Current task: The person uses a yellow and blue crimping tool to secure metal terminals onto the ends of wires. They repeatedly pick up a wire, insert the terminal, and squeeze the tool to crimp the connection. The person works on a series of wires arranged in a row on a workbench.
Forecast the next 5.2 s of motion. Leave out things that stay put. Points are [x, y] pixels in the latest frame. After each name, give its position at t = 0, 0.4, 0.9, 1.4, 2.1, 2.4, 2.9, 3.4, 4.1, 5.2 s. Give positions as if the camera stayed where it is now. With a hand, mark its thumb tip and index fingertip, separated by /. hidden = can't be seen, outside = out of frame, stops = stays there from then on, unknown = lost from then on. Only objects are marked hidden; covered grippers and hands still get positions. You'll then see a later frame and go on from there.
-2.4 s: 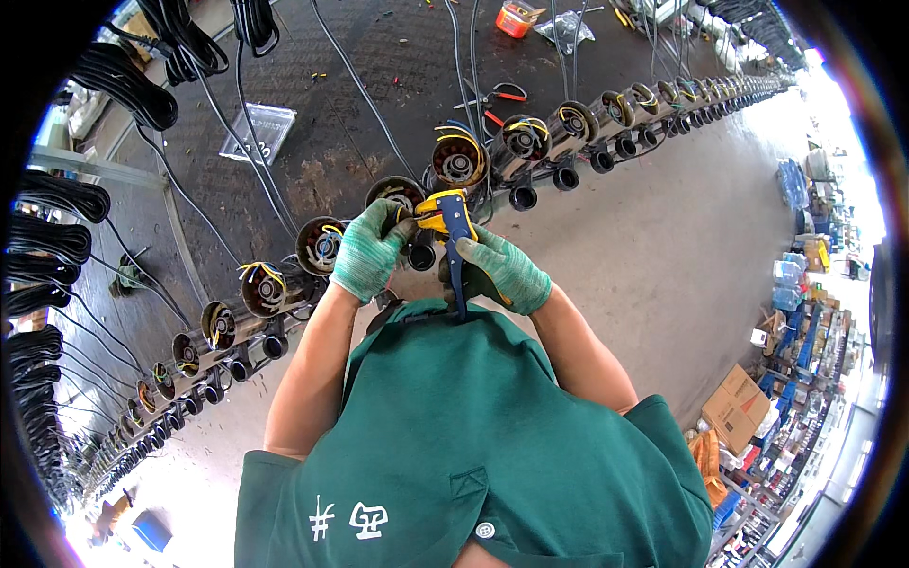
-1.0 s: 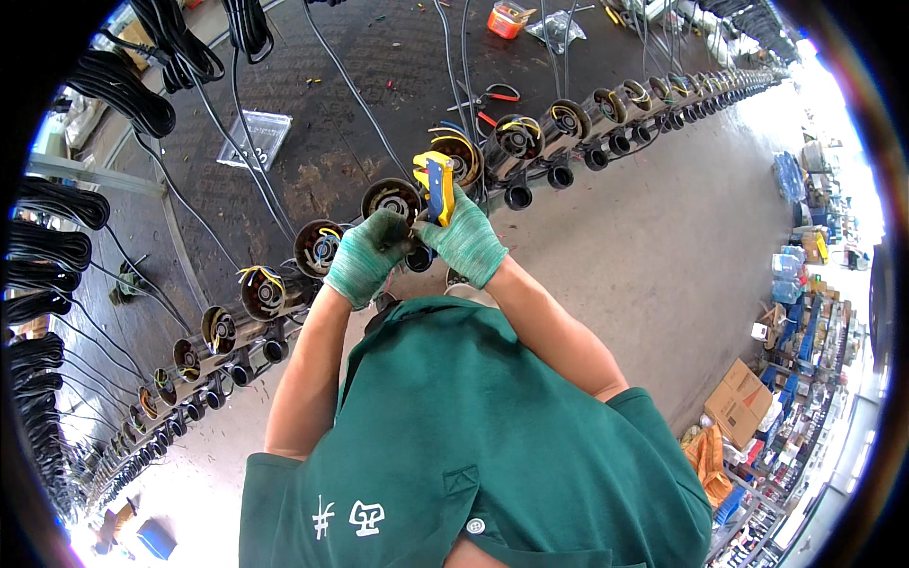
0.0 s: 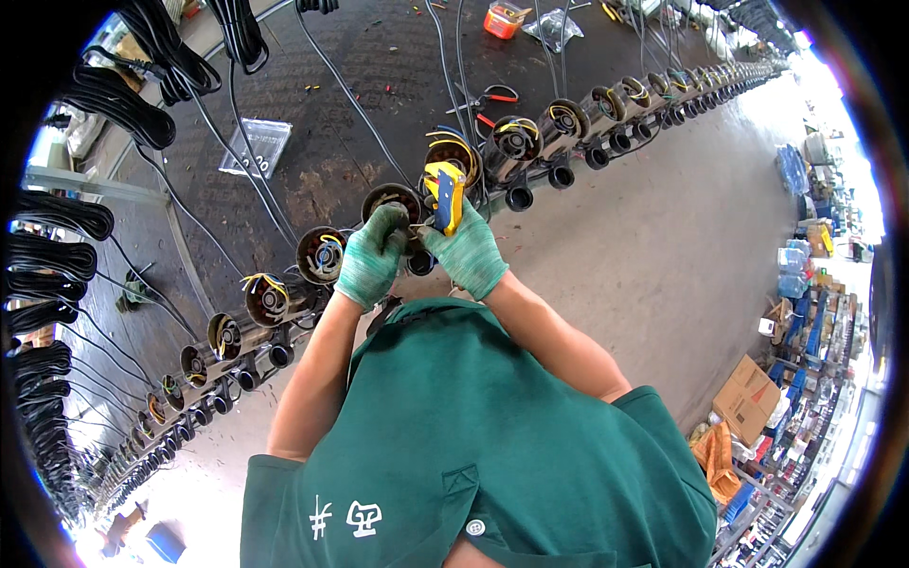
yellow and blue crimping tool: [447, 199] [455, 200] [456, 202] [453, 244] [447, 241] [453, 236] [471, 234] [450, 244] [432, 257] [521, 252]
left hand: [400, 235]/[405, 221] [411, 248]/[412, 232] [409, 237]/[410, 225] [407, 236]/[409, 223] [402, 234]/[403, 224] [402, 236]/[405, 225] [401, 237]/[405, 227] [400, 238]/[407, 224] [394, 240]/[401, 225] [404, 238]/[401, 201]
right hand: [419, 231]/[429, 192] [425, 232]/[427, 205] [437, 223]/[442, 202] [452, 254]/[433, 245] [446, 244]/[431, 248] [454, 241]/[436, 247] [467, 247]/[448, 220] [447, 263]/[429, 231] [419, 274]/[407, 252] [497, 265]/[493, 239]

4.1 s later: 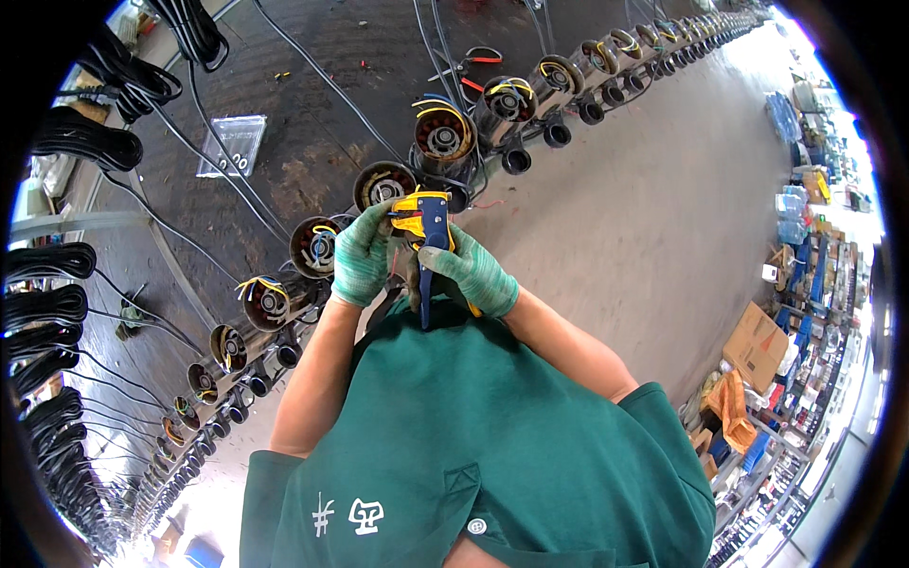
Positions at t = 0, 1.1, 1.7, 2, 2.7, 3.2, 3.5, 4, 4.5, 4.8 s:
yellow and blue crimping tool: [435, 234] [529, 219] [558, 133] [562, 119] [528, 143] [529, 146] [528, 145] [558, 128] [497, 131] [518, 120]
bunch of yellow motor wires: [389, 210] [398, 198] [386, 187] stops
bunch of yellow motor wires: [440, 112] [440, 112] [437, 119] [444, 116] [466, 122] [475, 137] [476, 135] [486, 130] [479, 130] [485, 135]
left hand: [391, 220]/[396, 204] [402, 217]/[394, 179] [445, 121]/[411, 125] [450, 116]/[422, 121] [463, 135]/[459, 124] [478, 143]/[479, 132] [478, 142]/[479, 129] [480, 139]/[482, 128] [479, 154]/[482, 127] [481, 148]/[478, 129]
right hand: [424, 254]/[407, 232] [506, 236]/[497, 209] [546, 158]/[530, 143] [557, 144]/[539, 124] [530, 161]/[508, 140] [533, 153]/[506, 148] [531, 150]/[508, 145] [534, 155]/[525, 135] [482, 156]/[484, 129] [501, 143]/[502, 123]

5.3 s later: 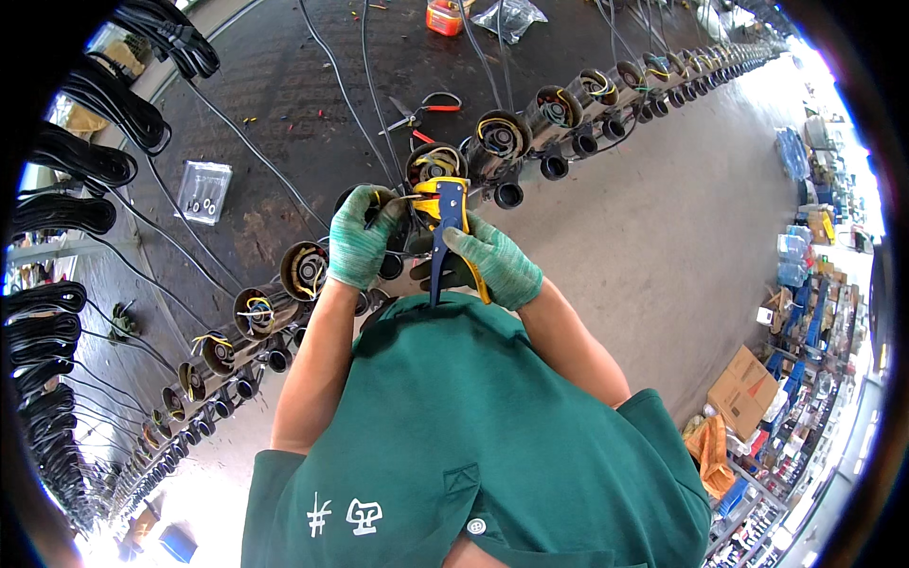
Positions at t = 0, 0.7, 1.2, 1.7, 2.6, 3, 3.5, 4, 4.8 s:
yellow and blue crimping tool: [452, 222] [448, 217] [454, 205] [438, 192] [442, 214] [449, 210] [500, 221] [506, 213] [491, 212]
bunch of yellow motor wires: [398, 199] [396, 203] [408, 201] [410, 199] [387, 202] [390, 207] [366, 178] stops
bunch of yellow and white motor wires: [435, 162] [435, 162] [435, 162] [435, 162] [435, 162] [435, 162] [435, 162] [446, 167] [449, 184]
left hand: [400, 207]/[395, 201] [402, 210]/[397, 205] [408, 208]/[403, 184] [406, 213]/[413, 174] [399, 204]/[397, 195] [400, 210]/[401, 199] [394, 191]/[390, 154] [437, 184]/[445, 148] [437, 193]/[443, 180]
right hand: [445, 234]/[432, 217] [445, 221]/[433, 210] [428, 242]/[431, 200] [413, 223]/[425, 187] [435, 222]/[421, 209] [442, 220]/[427, 216] [497, 224]/[476, 221] [502, 222]/[481, 203] [487, 222]/[468, 203]

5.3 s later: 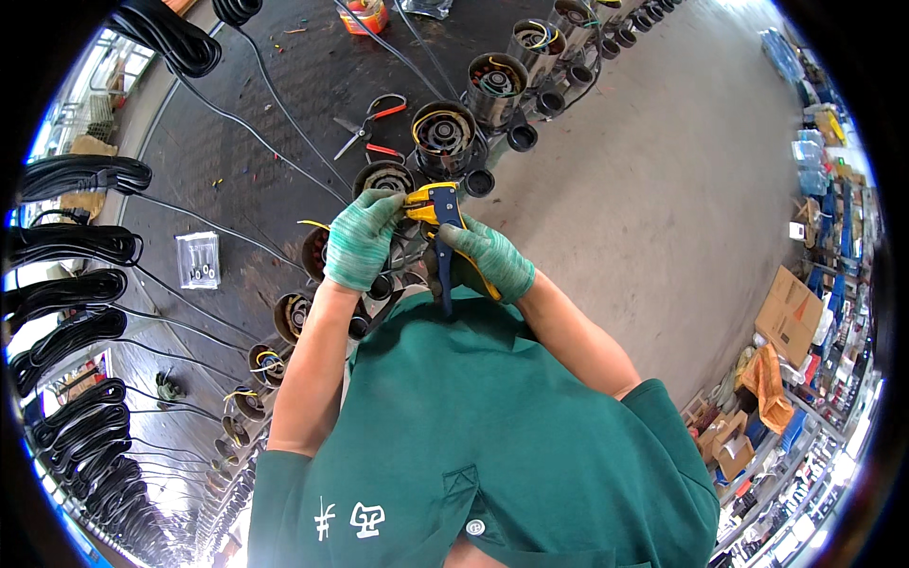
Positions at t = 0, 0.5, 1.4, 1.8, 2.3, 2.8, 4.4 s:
yellow and blue crimping tool: [446, 223] [461, 217] [405, 180] [454, 173] [433, 210] [436, 219] [415, 160]
bunch of yellow and white motor wires: [399, 207] [402, 200] [389, 204] [382, 197] [384, 204] [389, 209] [381, 193]
left hand: [397, 214]/[403, 197] [394, 208]/[402, 194] [385, 212]/[390, 192] [381, 202]/[382, 189] [385, 206]/[387, 191] [388, 214]/[393, 198] [385, 200]/[384, 183]
right hand: [444, 227]/[426, 222] [452, 225]/[439, 212] [404, 205]/[406, 151] [426, 197]/[432, 164] [414, 228]/[407, 204] [421, 238]/[416, 225] [394, 187]/[400, 154]

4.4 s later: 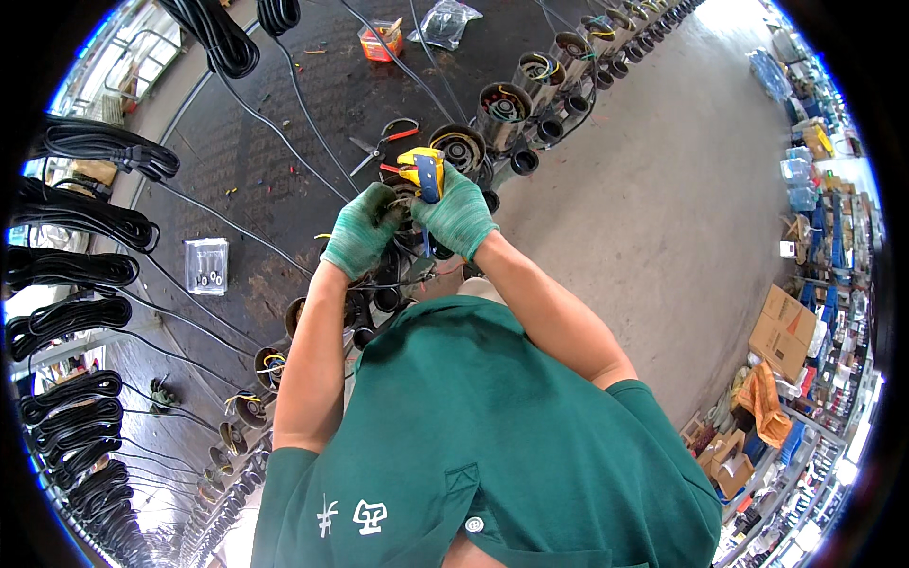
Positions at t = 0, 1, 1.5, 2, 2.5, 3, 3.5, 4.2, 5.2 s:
yellow and blue crimping tool: [428, 177] [432, 216] [424, 215] [425, 216] [482, 208] [556, 220] [539, 158] [514, 152] [536, 146]
bunch of yellow and white motor wires: [396, 206] [381, 198] [378, 200] [377, 199] [382, 198] hidden hidden hidden hidden
left hand: [397, 215]/[397, 198] [385, 208]/[388, 198] [379, 210]/[385, 197] [382, 209]/[388, 197] [385, 210]/[388, 199] [416, 168]/[431, 147] [443, 143]/[448, 130] [462, 161]/[462, 146] [434, 142]/[435, 119]
right hand: [408, 201]/[414, 172] [431, 216]/[415, 215] [417, 224]/[404, 214] [416, 223]/[404, 212] [469, 229]/[461, 212] [539, 234]/[541, 217] [540, 179]/[524, 156] [523, 160]/[493, 159] [536, 158]/[516, 151]

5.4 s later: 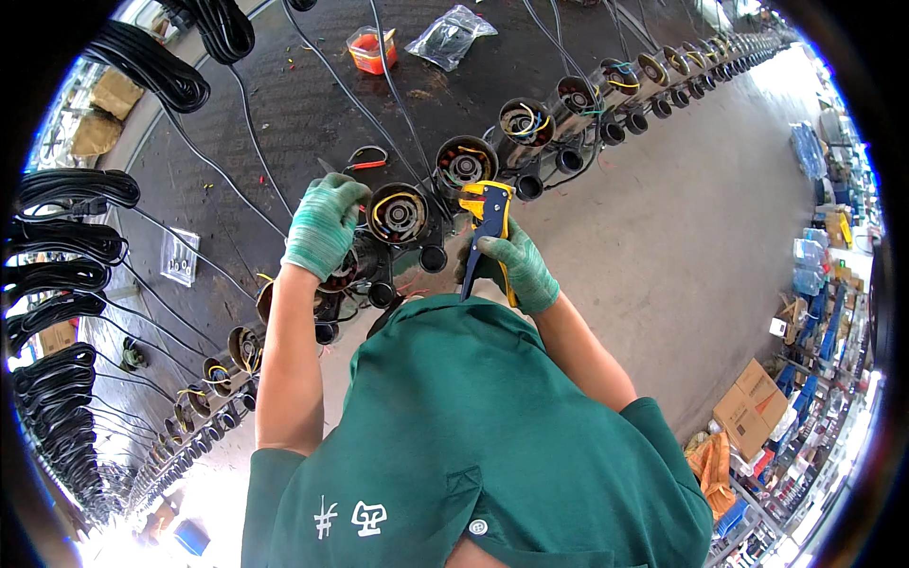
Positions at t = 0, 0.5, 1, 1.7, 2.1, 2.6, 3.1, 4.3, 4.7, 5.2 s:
yellow and blue crimping tool: [491, 222] [493, 226] [489, 227] [474, 223] [464, 222] [470, 221] [497, 222] [470, 223] stops
bunch of yellow and blue motor wires: [391, 203] [393, 210] [390, 204] [424, 200] [420, 207] [422, 209] [394, 204] [425, 201] stops
left hand: [353, 206]/[368, 192] [361, 233]/[383, 215] [362, 229]/[378, 214] [413, 200]/[416, 188] [416, 210]/[419, 197] [416, 211]/[420, 199] [348, 211]/[363, 199] [419, 208]/[420, 191] [416, 212]/[419, 195] [413, 214]/[417, 201]
right hand: [482, 239]/[472, 222] [483, 245]/[474, 227] [479, 247]/[471, 228] [467, 237]/[459, 213] [462, 231]/[442, 216] [475, 223]/[450, 218] [495, 229]/[477, 216] [466, 241]/[456, 211] [465, 238]/[444, 214] [474, 236]/[453, 216]

